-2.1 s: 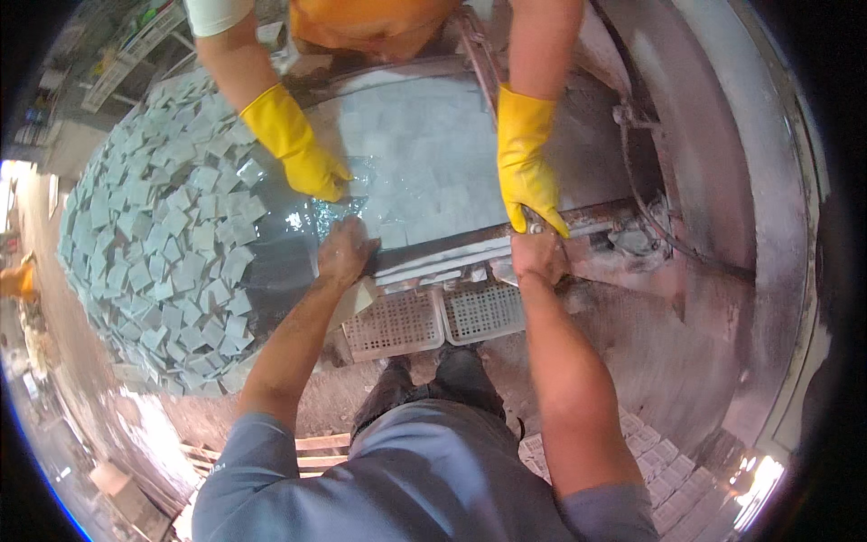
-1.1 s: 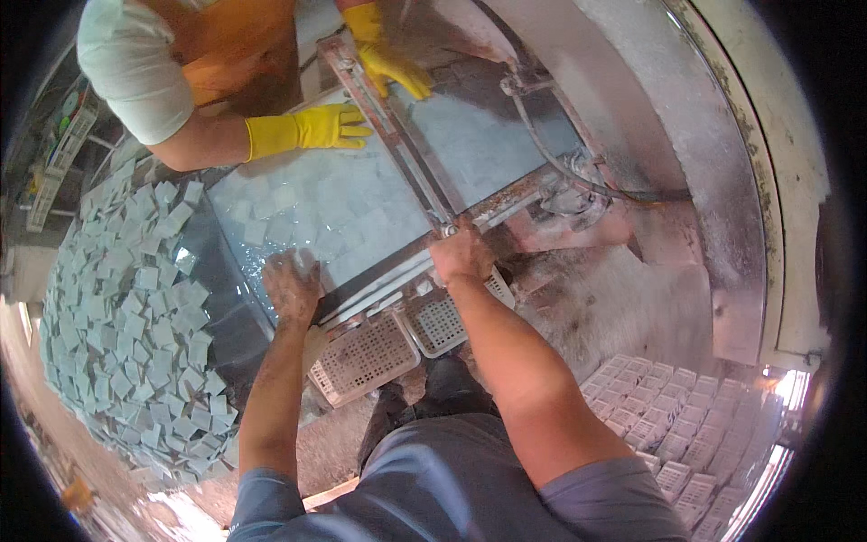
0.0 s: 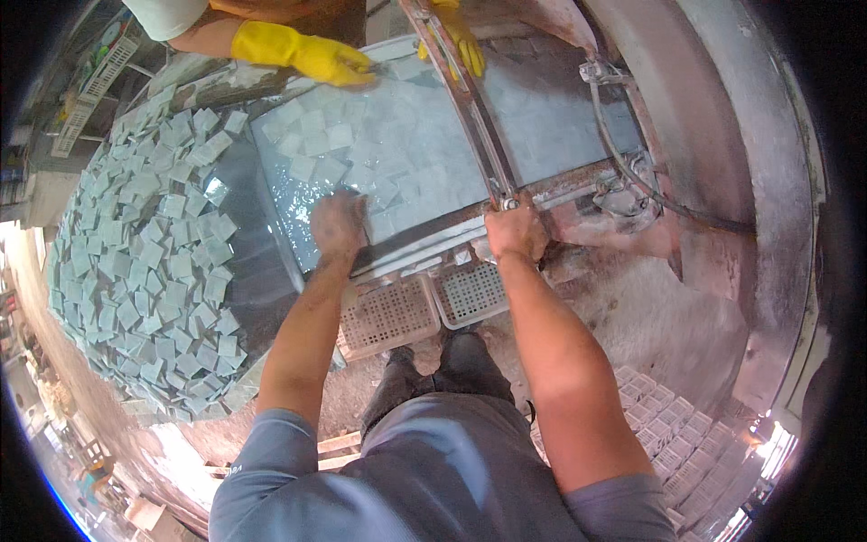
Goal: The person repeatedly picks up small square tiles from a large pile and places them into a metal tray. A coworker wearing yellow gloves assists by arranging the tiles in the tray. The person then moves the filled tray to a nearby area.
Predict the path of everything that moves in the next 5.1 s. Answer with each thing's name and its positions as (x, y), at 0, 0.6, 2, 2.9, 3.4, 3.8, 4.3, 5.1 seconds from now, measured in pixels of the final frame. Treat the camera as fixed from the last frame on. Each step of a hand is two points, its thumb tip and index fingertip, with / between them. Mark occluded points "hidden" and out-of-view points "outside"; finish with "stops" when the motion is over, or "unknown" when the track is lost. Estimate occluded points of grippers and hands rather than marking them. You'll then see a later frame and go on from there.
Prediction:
left hand: (356, 201)/(341, 201) (385, 229)/(369, 185) (393, 194)/(358, 162) (450, 314)/(424, 292) (553, 321)/(530, 308) (692, 256)/(697, 246) (714, 206)/(706, 186) (710, 213)/(704, 195)
right hand: (491, 205)/(519, 198) (482, 210)/(512, 196) (555, 353)/(563, 349) (566, 412)/(562, 412) (613, 406)/(606, 406) (660, 354)/(655, 354) (742, 211)/(745, 203) (739, 168)/(739, 168)

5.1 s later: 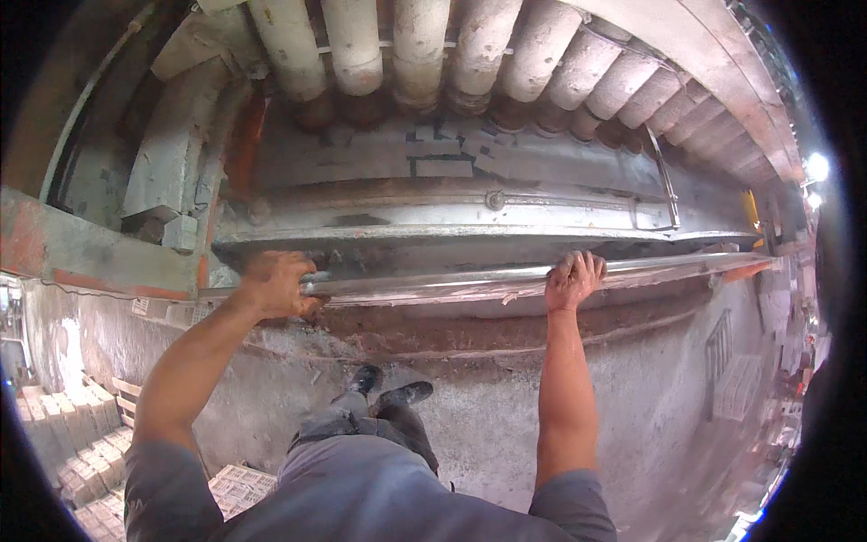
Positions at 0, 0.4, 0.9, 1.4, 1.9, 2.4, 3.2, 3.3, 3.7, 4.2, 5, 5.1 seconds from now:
left hand: (315, 302)/(309, 270) (330, 290)/(320, 259) (331, 294)/(314, 259) (482, 275)/(475, 225) (530, 242)/(505, 211) (691, 265)/(697, 234) (703, 227)/(706, 221) (694, 229)/(697, 224) (720, 296)/(714, 287) (746, 281)/(742, 278) (752, 218)/(748, 206) (752, 221)/(748, 209)
right hand: (561, 255)/(565, 255) (515, 281)/(548, 263) (440, 522)/(447, 526) (522, 512)/(528, 528) (658, 495)/(661, 501) (612, 455)/(606, 456) (715, 386)/(713, 385) (718, 383)/(716, 382) (710, 387)/(707, 388) (747, 348)/(746, 348) (760, 279)/(757, 280) (758, 259)/(755, 260)

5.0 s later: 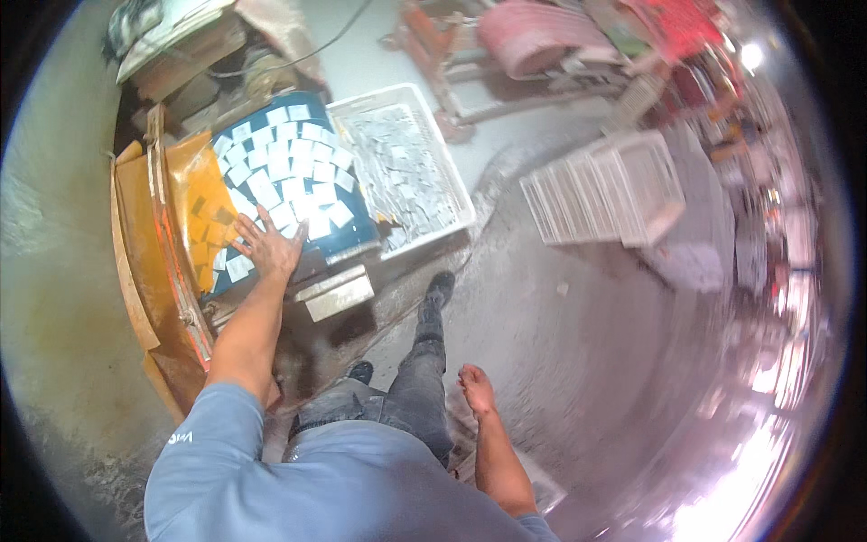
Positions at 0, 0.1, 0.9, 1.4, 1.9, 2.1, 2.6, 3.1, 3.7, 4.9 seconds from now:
yellow rubber flap: (203, 203) (203, 203) (203, 203) (169, 215) (156, 209) (157, 219) (155, 214) (165, 222) (150, 261) (149, 285)
corded work lamp with handle: (133, 27) (133, 27) (133, 27) (133, 27) (133, 27) (133, 27) (187, 46) (374, 249) (372, 262) (373, 275)
left hand: (304, 222)/(255, 207) (304, 235)/(255, 218) (285, 237)/(245, 212) (180, 217)/(160, 229) (183, 206)/(172, 223) (186, 211)/(174, 226) (178, 207)/(168, 220) (172, 198)/(163, 213) (177, 249)/(162, 257) (172, 239)/(160, 252)
right hand: (459, 369)/(458, 365) (443, 312)/(445, 306) (317, 200)/(347, 177) (317, 207)/(346, 182) (315, 137)/(328, 129) (197, 18)/(201, 21) (169, 3)/(172, 7) (404, 209)/(414, 229) (390, 232)/(417, 252) (386, 246)/(418, 265)

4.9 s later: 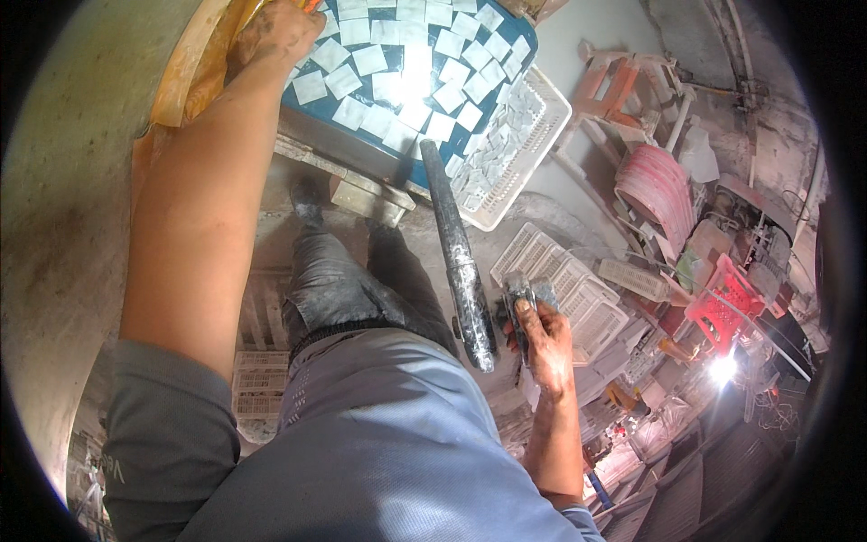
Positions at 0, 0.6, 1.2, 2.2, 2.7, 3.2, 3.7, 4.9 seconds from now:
yellow rubber flap: (238, 30) (244, 18) (256, 12) (257, 10) (246, 10) outside outside (247, 17)
corded work lamp with handle: (469, 275) (472, 258) (475, 237) (451, 261) (429, 284) (411, 297) (407, 301) (396, 297)
left hand: (320, 16)/(285, 7) (308, 17)/(276, 4) (307, 21)/(271, 8) (312, 18)/(278, 4) (308, 14)/(278, 1) (312, 10)/outside (327, 8)/outside (334, 8)/outside
right hand: (517, 300)/(509, 315) (529, 282)/(517, 301) (536, 258)/(525, 282) (510, 286)/(496, 308) (479, 314)/(469, 337) (456, 327)/(444, 348) (451, 331)/(438, 352) (443, 333)/(433, 347)

